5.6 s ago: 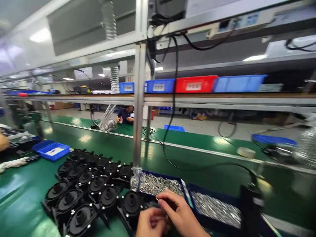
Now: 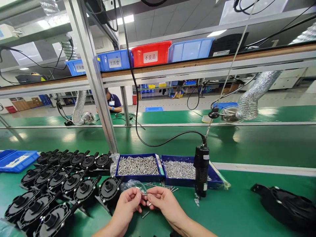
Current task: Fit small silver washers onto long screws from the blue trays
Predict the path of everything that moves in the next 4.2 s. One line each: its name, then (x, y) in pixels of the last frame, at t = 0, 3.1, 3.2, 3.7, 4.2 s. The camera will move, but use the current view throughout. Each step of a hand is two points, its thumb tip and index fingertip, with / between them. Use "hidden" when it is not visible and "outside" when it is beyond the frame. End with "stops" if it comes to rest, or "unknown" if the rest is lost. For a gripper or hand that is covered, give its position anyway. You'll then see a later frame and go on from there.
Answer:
long silver screw: (146, 215) hidden hidden (150, 218) (142, 194)
left hand: (143, 191)/(144, 198) (139, 193)/(139, 197) (137, 192)/(138, 199) (140, 188)/(139, 201) (138, 185)/(138, 199)
right hand: (147, 196)/(146, 194) (129, 213)/(128, 211) (153, 225)/(146, 218) (156, 220)/(151, 218) (144, 195)/(144, 199)

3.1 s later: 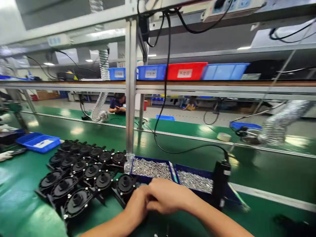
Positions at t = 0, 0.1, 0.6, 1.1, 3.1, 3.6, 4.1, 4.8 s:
long silver screw: hidden hidden (163, 221) (158, 195) hidden hidden hidden hidden
left hand: (155, 194)/(154, 198) (153, 193)/(153, 200) (158, 189)/(154, 202) (156, 185)/(153, 199) unknown
right hand: (149, 209)/(147, 207) (169, 226)/(162, 218) (169, 224)/(165, 221) (160, 196)/(160, 200) (80, 183)/(79, 184) (74, 186)/(76, 189) (151, 201)/(149, 210) (167, 214)/(159, 208)

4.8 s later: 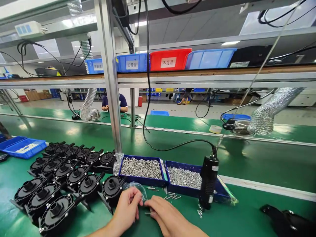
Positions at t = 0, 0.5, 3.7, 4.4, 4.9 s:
long silver screw: (147, 213) (147, 199) hidden hidden hidden
right hand: (154, 214)/(146, 209) (149, 201)/(147, 189) (140, 175)/(133, 172) (139, 166)/(138, 167) (158, 216)/(155, 216)

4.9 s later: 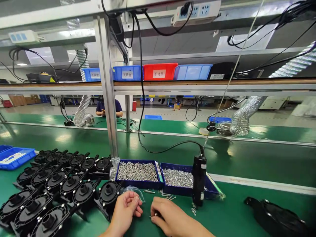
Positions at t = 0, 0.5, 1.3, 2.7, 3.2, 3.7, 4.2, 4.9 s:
long silver screw: (153, 215) (147, 214) (144, 205) hidden hidden hidden hidden hidden
left hand: (141, 195)/(139, 200) (144, 196)/(142, 203) (145, 197)/(143, 207) unknown
right hand: (155, 219)/(152, 219) (147, 217)/(147, 216) (143, 209)/(145, 203) (23, 220)/(25, 222) (16, 223)/(20, 224) (99, 205)/(101, 204) outside outside

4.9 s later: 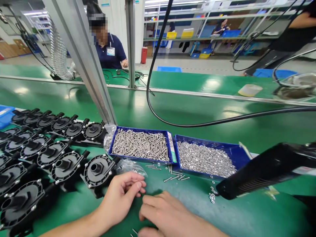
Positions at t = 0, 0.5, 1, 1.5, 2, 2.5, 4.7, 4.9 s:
long silver screw: (135, 232) (139, 221) (145, 195) (145, 189) (145, 194) (143, 195) hidden hidden
left hand: (144, 183)/(145, 182) (143, 181)/(143, 178) (141, 181)/(140, 176) (138, 183)/(138, 174) (139, 187)/(139, 172) (141, 189)/(141, 174) unknown
right hand: outside/(143, 219) (144, 225)/(144, 216) (153, 196)/(148, 197) (145, 191)/(143, 185) (147, 197)/(147, 188) (145, 198)/(146, 189) (73, 128)/(72, 128) (113, 159)/(109, 162)

